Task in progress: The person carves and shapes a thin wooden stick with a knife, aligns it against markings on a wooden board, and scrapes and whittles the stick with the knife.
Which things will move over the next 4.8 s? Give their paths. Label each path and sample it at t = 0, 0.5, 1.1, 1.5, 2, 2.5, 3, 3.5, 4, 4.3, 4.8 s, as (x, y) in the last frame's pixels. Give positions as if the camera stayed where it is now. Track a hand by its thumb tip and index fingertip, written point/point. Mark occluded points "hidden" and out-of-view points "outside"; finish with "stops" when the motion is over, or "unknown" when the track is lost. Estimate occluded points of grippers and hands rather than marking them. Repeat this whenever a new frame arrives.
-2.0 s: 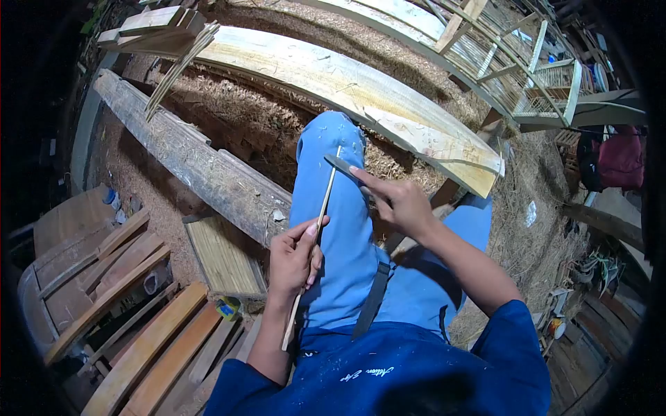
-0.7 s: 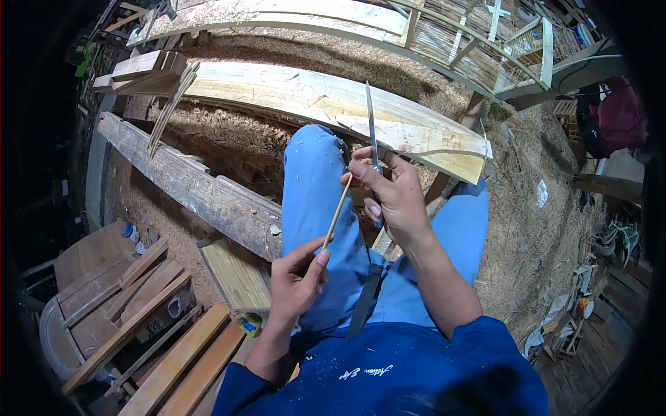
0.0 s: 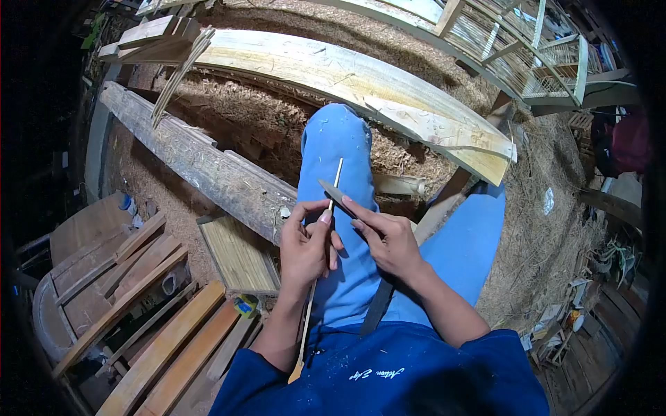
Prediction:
thin wooden stick: (319, 256) (316, 255) (318, 271) (320, 235) (317, 252) (320, 256) (321, 240) (321, 270) (320, 240) (321, 240) (320, 246)
knife with dark handle: (352, 209) (349, 222) (352, 211) (350, 205) (349, 210) (352, 204) (354, 207) (358, 197) (377, 194) (357, 203) (353, 210)
left hand: (327, 212)/(330, 205) (322, 212)/(327, 208) (324, 237)/(327, 228) (329, 190)/(332, 183) (322, 213)/(327, 201) (326, 209)/(328, 201) (327, 191)/(330, 186) (326, 224)/(334, 214) (327, 197)/(329, 183) (329, 194)/(331, 184) (330, 203)/(330, 195)
right hand: (357, 226)/(347, 198) (355, 235)/(345, 209) (354, 224)/(348, 197) (353, 214)/(346, 189) (350, 220)/(342, 193) (352, 213)/(347, 185) (355, 216)/(348, 189) (360, 205)/(355, 180) (371, 198)/(368, 173) (362, 212)/(356, 187) (360, 221)/(349, 195)

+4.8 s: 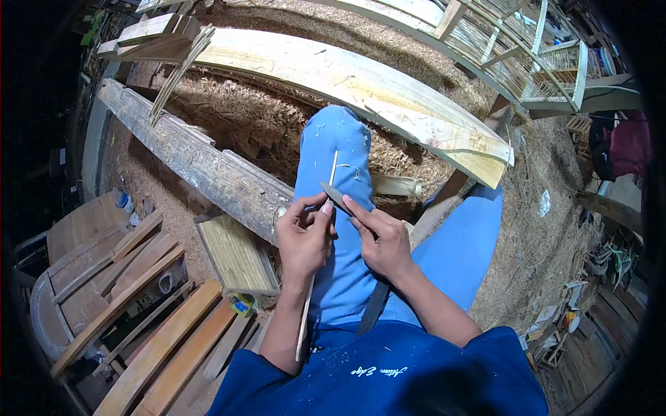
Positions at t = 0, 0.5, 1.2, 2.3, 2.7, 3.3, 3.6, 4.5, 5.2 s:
thin wooden stick: (318, 248) (319, 281) (320, 256) (318, 252) (317, 283) (318, 250) (317, 278) (317, 269) (319, 247)
left hand: (328, 204)/(328, 197) (325, 247)/(326, 236) (331, 212)/(330, 205) (331, 207)/(328, 194) (325, 247)/(326, 235) (327, 202)/(327, 190) (325, 241)/(326, 229) (323, 231)/(325, 221) (327, 198)/(330, 189)

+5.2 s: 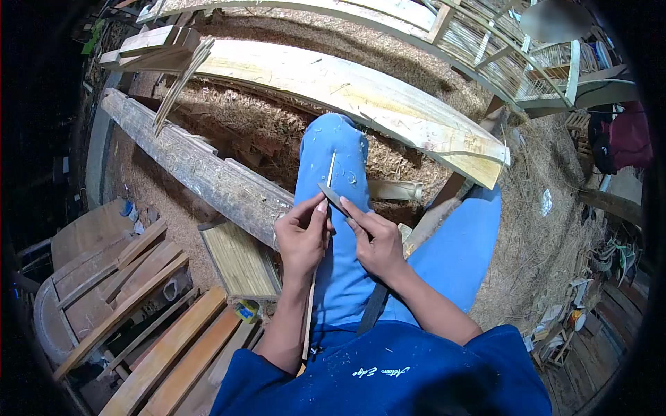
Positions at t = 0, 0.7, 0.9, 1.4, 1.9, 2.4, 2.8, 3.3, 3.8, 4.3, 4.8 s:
thin wooden stick: (317, 250) (319, 272) (317, 247) (319, 259) (321, 274) (317, 268) (320, 259) (317, 261) (316, 267) stops
left hand: (325, 202)/(328, 194) (325, 231)/(326, 219) (325, 197)/(327, 190) (325, 216)/(326, 204) (326, 233)/(327, 220) (326, 230)/(325, 219) (327, 212)/(331, 205) (324, 215)/(329, 207) (319, 228)/(324, 217) (325, 225)/(327, 217) (327, 223)/(332, 215)
right hand: (351, 223)/(344, 199) (352, 216)/(346, 192) (351, 222)/(344, 197) (351, 224)/(343, 197) (354, 219)/(347, 194) (359, 215)/(353, 192) (358, 232)/(345, 205) (354, 236)/(340, 209) (350, 239)/(335, 213) (356, 232)/(342, 203) (358, 228)/(346, 201)

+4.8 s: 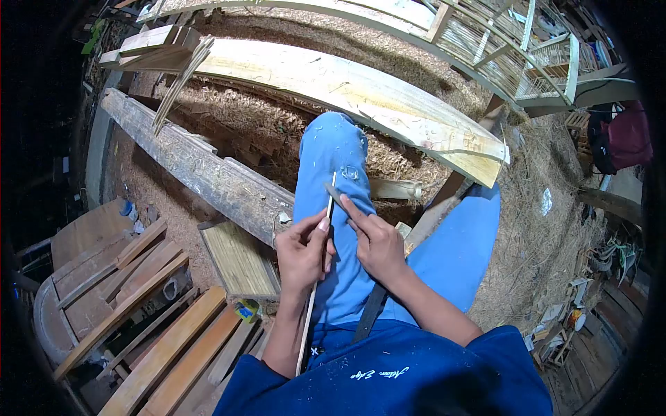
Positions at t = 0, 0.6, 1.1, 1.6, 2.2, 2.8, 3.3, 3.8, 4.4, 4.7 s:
thin wooden stick: (317, 267) (318, 249) (322, 284) (315, 244) (314, 275) (313, 264) (313, 252) (316, 266) (316, 248) (317, 256)
knife with dark handle: (352, 214) (350, 212) (350, 206) (348, 197) (349, 202) (347, 201) (348, 208) (347, 199) stops
left hand: (326, 221)/(331, 213) (326, 196)/(331, 190) (329, 248)/(333, 238) (329, 188)/(329, 181) (323, 228)/(324, 214) (322, 216)/(325, 205) (321, 197)/(324, 186) (321, 219)/(325, 208) (322, 194)/(327, 187) (320, 207)/(326, 199)
right hand: (357, 227)/(345, 199) (356, 226)/(343, 197) (353, 219)/(345, 190) (356, 208)/(344, 181) (353, 211)/(341, 184) (351, 212)/(339, 184) (350, 216)/(339, 188) (347, 210)/(337, 182) (354, 216)/(343, 187) (350, 213)/(340, 184)

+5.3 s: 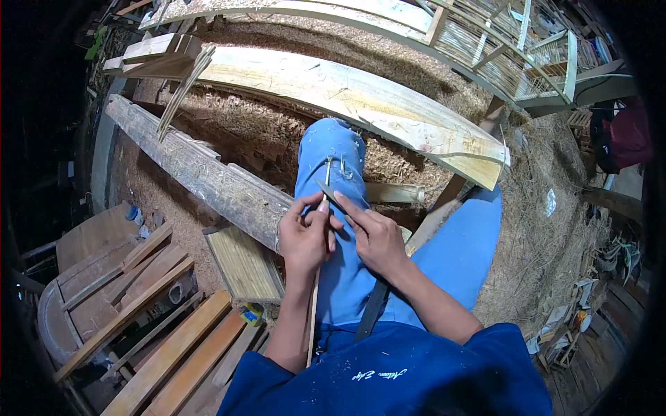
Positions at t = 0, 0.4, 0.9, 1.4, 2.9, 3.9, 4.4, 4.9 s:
thin wooden stick: (317, 258) (320, 263) (318, 262) (318, 268) (334, 261) (339, 257) (326, 257) (322, 258)
knife with dark handle: (349, 211) (349, 206) (348, 212) (348, 208) (392, 193) (394, 190) (353, 207) (356, 214)
left hand: (325, 203)/(326, 196) (325, 215)/(328, 206) (323, 208)/(326, 200) (324, 222)/(328, 212) (346, 231)/(341, 214) (350, 216)/(352, 200) (330, 205)/(332, 200) (329, 209)/(328, 203)
right hand: (352, 222)/(340, 195) (352, 218)/(341, 189) (352, 222)/(339, 195) (350, 219)/(338, 190) (374, 192)/(363, 195) (393, 192)/(384, 168) (358, 219)/(351, 195) (358, 219)/(352, 205)

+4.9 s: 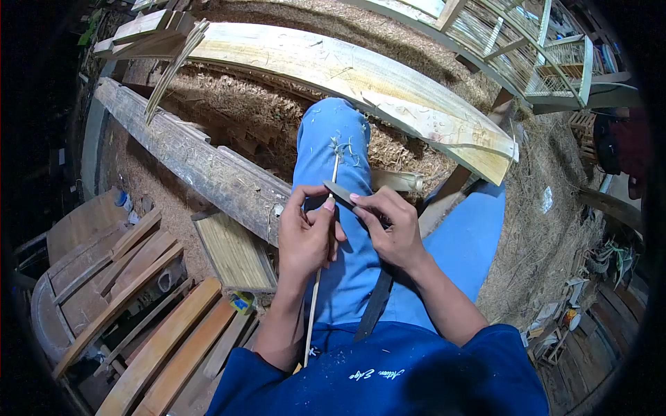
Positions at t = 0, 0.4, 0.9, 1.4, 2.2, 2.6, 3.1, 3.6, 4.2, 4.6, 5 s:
thin wooden stick: (322, 255) (321, 256) (321, 260) (323, 262) (318, 260) (318, 261) (321, 265) (333, 253) (378, 230) (378, 209) (403, 196)
knife with dark handle: (360, 206) (359, 210) (359, 213) (360, 200) (360, 211) (362, 208) (359, 211) (421, 147) (459, 147) (475, 152) (487, 160)
left hand: (331, 200)/(330, 193) (331, 204)/(329, 196) (327, 206)/(329, 198) (328, 210)/(330, 202) (323, 208)/(329, 200) (322, 210)/(328, 201) (325, 215)/(330, 206) (350, 209)/(350, 199) (380, 190)/(396, 183) (309, 246)/(380, 142) (319, 178)/(371, 137)
right hand: (362, 211)/(357, 195) (357, 214)/(355, 202) (360, 217)/(356, 205) (359, 205)/(357, 193) (361, 214)/(357, 202) (364, 208)/(360, 197) (361, 215)/(356, 205) (402, 134)/(394, 137) (441, 139)/(430, 148) (469, 135)/(458, 138) (486, 139)/(476, 140)

